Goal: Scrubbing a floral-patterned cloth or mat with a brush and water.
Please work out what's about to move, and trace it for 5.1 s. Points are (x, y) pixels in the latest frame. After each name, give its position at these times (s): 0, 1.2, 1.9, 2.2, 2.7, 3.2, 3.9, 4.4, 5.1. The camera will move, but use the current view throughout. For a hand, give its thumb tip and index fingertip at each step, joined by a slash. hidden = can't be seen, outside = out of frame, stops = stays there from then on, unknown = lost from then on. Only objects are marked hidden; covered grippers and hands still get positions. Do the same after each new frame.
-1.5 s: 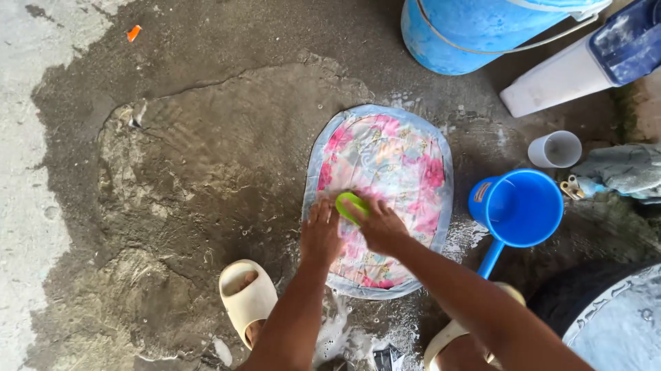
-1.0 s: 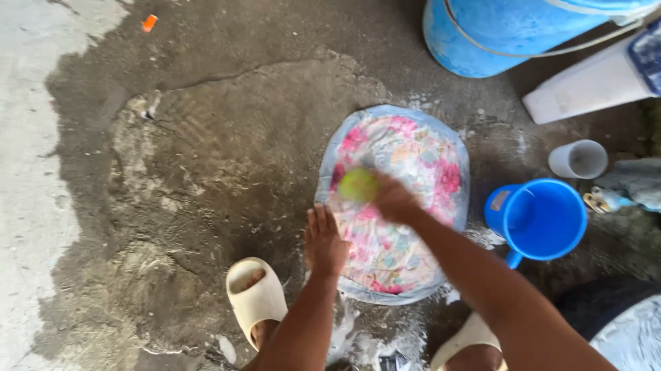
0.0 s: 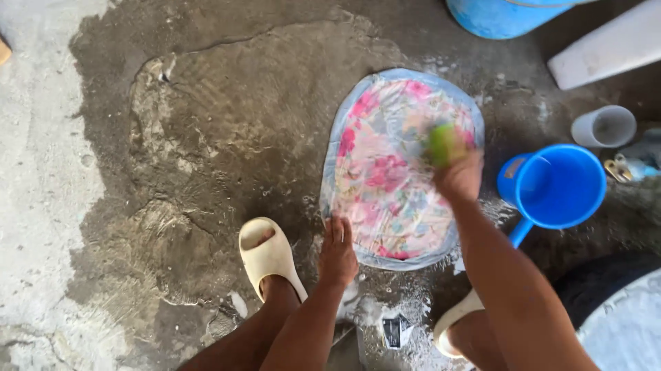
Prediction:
green scrub brush: (444, 145) (391, 237) (429, 226) (453, 207) (423, 208) (389, 224) (416, 157) (422, 122) (396, 222)
left hand: (349, 252)/(343, 219) (354, 266)/(349, 224) (348, 264)/(345, 225) (350, 261)/(347, 223) (360, 234)/(360, 198) (353, 227)/(356, 197) (359, 238)/(358, 201) (365, 240)/(362, 201) (354, 215)/(357, 193)
right hand: (418, 178)/(415, 159) (410, 248)/(406, 228) (428, 247)/(437, 218) (423, 247)/(423, 217) (421, 233)/(428, 201) (412, 239)/(409, 224) (424, 177)/(417, 155) (418, 147)/(423, 126) (394, 244)/(396, 219)

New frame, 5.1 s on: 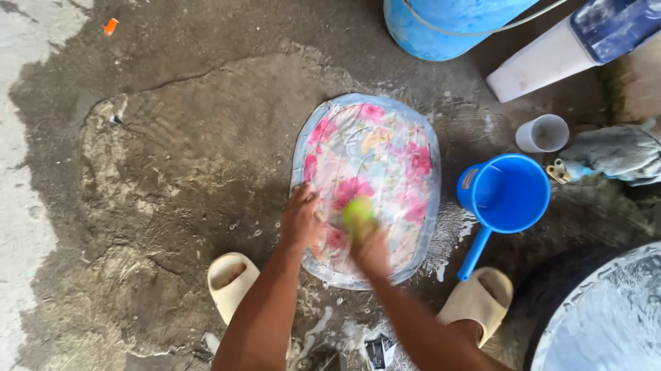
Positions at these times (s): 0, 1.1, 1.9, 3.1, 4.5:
oval floral mat: (366, 191) (366, 191) (366, 191) (353, 132) (352, 181)
green scrub brush: (358, 215) (352, 193) (415, 140) (422, 211) (404, 215)
left hand: (316, 213)/(317, 192) (321, 241)/(322, 203) (330, 172)/(293, 153) (330, 198)/(334, 172) (323, 239)/(291, 220)
right hand: (359, 237)/(357, 213) (364, 207)/(350, 186) (402, 157)/(425, 129) (420, 239)/(433, 196) (400, 235)/(423, 210)

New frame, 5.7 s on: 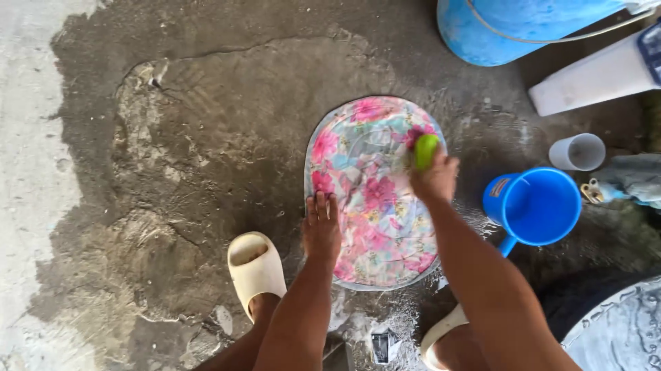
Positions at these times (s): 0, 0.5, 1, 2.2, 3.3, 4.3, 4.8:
green scrub brush: (426, 153) (395, 155) (375, 149) (344, 138) (410, 165) (355, 132) (333, 196)
left hand: (334, 220)/(332, 194) (333, 221)/(330, 195) (329, 226)/(329, 195) (331, 225)/(327, 195) (335, 221)/(326, 194) (335, 232)/(330, 193) (338, 244)/(335, 206)
right hand: (403, 179)/(407, 159) (378, 173)/(387, 152) (382, 157)/(393, 135) (362, 150)/(367, 124) (413, 195)/(402, 167) (385, 138)/(385, 131) (353, 203)/(331, 185)

